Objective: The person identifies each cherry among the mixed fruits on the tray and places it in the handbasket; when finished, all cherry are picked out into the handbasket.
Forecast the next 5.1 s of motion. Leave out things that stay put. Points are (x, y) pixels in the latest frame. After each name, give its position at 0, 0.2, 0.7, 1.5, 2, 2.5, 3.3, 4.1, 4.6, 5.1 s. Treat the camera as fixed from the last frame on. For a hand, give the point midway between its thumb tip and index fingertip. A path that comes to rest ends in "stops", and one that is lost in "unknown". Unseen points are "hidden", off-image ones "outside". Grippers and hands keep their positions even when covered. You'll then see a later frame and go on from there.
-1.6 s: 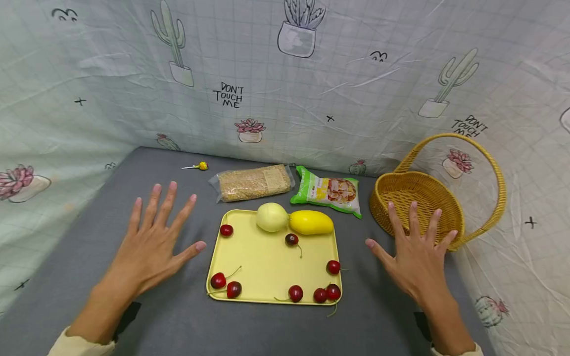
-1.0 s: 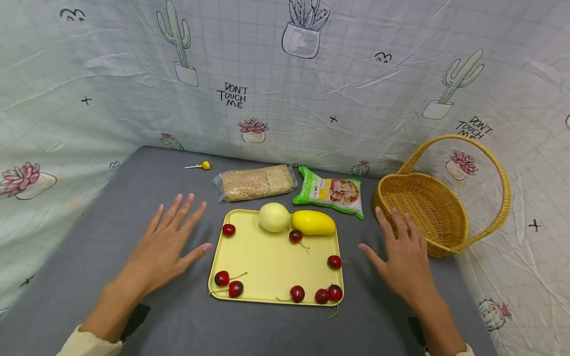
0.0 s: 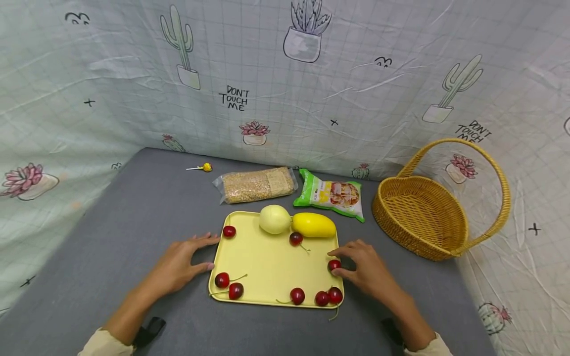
dark red cherry: (334, 265) (334, 265) (335, 262) (338, 240) (348, 229) (362, 216) (382, 198) (396, 188) (392, 190) (391, 193)
right hand: (329, 265) (328, 268) (329, 265) (335, 242) (345, 230) (361, 215) (383, 196) (398, 187) (393, 187) (391, 192)

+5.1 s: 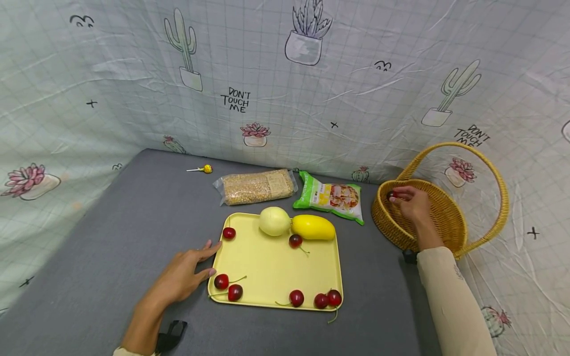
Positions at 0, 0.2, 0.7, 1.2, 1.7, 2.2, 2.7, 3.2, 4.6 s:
right hand: (390, 195) (390, 196) (391, 198) (389, 200) (393, 192) (387, 188) (364, 198) (340, 219) (294, 248)

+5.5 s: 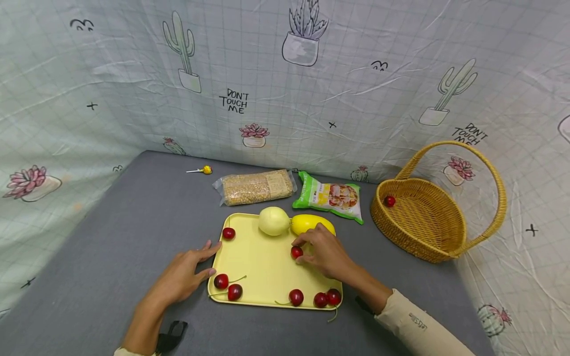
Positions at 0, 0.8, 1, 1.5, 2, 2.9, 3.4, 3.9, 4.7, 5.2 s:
dark red cherry: (297, 252) (311, 234) (317, 229) (331, 217) (349, 205) (386, 191) (397, 188) (402, 192) (398, 205) (398, 207)
right hand: (293, 256) (307, 237) (313, 231) (330, 218) (349, 205) (386, 190) (396, 186) (402, 191) (397, 205) (396, 204)

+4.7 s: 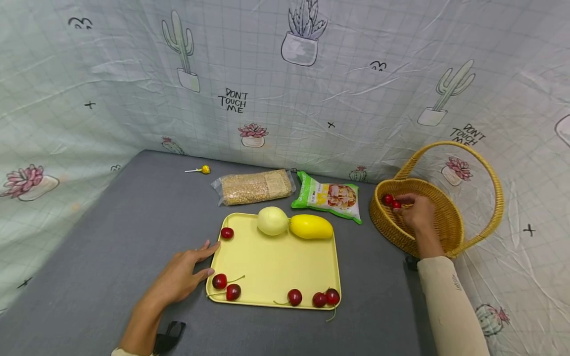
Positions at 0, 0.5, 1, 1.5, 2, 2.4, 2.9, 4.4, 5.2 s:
dark red cherry: (332, 297) (332, 297) (332, 297) (332, 297) (332, 297) (332, 297) (332, 297) (327, 299) (334, 273)
right hand: (395, 205) (394, 204) (406, 187) (393, 186) (361, 212) (342, 248) (332, 287) (325, 303) (330, 275)

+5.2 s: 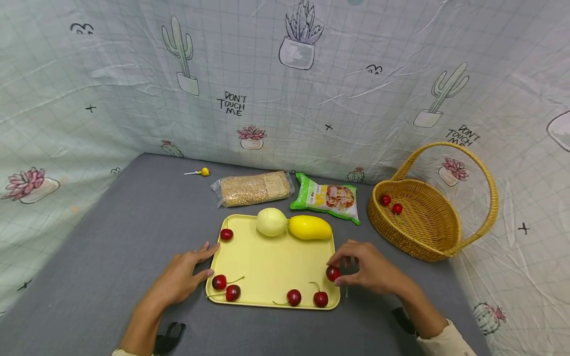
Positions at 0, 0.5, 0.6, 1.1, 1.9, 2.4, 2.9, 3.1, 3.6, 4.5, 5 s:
dark red cherry: (333, 273) (343, 245) (346, 240) (367, 217) (396, 198) (403, 195) (407, 192) (408, 192) (406, 195) (400, 202) (400, 203)
right hand: (329, 275) (341, 248) (344, 242) (366, 217) (397, 197) (405, 192) (407, 190) (407, 190) (406, 194) (402, 202) (411, 186)

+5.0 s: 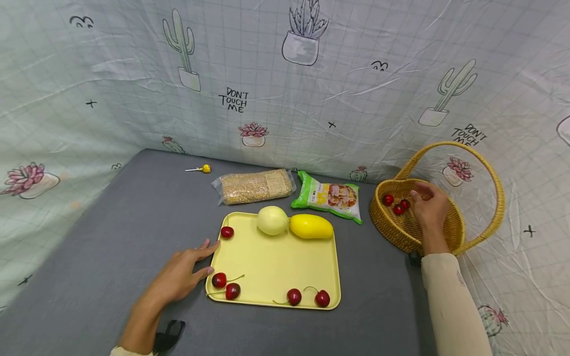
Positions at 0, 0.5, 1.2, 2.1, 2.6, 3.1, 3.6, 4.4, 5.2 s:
dark red cherry: (322, 298) (322, 298) (322, 298) (322, 298) (322, 299) (324, 291) (329, 273) (351, 240) (391, 211)
right hand: (415, 186) (408, 176) (353, 225) (326, 297) (321, 306) (321, 296) (326, 277) (350, 243) (391, 212)

